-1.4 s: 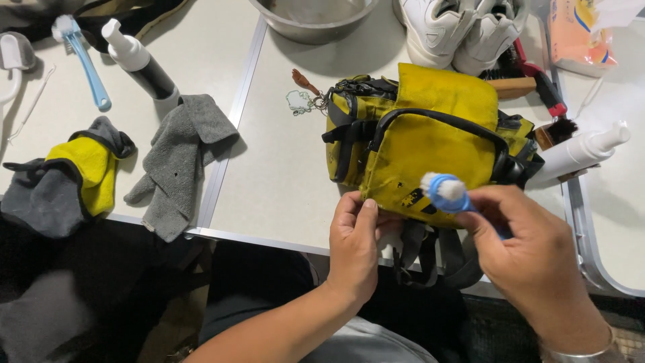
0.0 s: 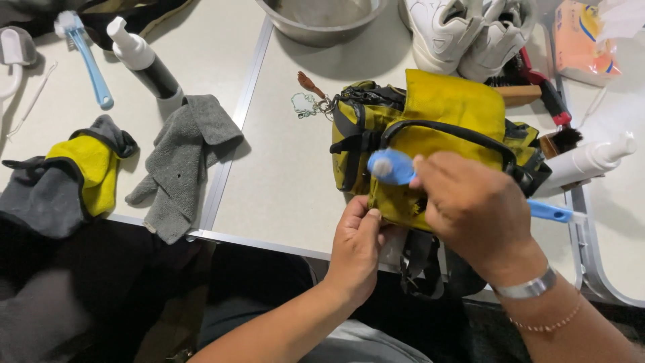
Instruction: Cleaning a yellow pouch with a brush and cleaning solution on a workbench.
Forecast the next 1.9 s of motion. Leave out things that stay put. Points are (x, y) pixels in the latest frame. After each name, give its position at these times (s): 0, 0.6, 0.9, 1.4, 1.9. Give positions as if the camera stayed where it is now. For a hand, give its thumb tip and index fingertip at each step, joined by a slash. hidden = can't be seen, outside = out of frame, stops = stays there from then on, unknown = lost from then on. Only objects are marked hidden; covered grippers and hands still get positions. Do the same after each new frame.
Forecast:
blue cleaning brush with white bristles: (401, 169) (403, 197) (402, 204) (419, 170) (415, 226)
right hand: (431, 173)/(421, 173) (443, 207)/(426, 207) (441, 216)/(431, 217) (446, 181)/(449, 195) (454, 246)/(442, 244)

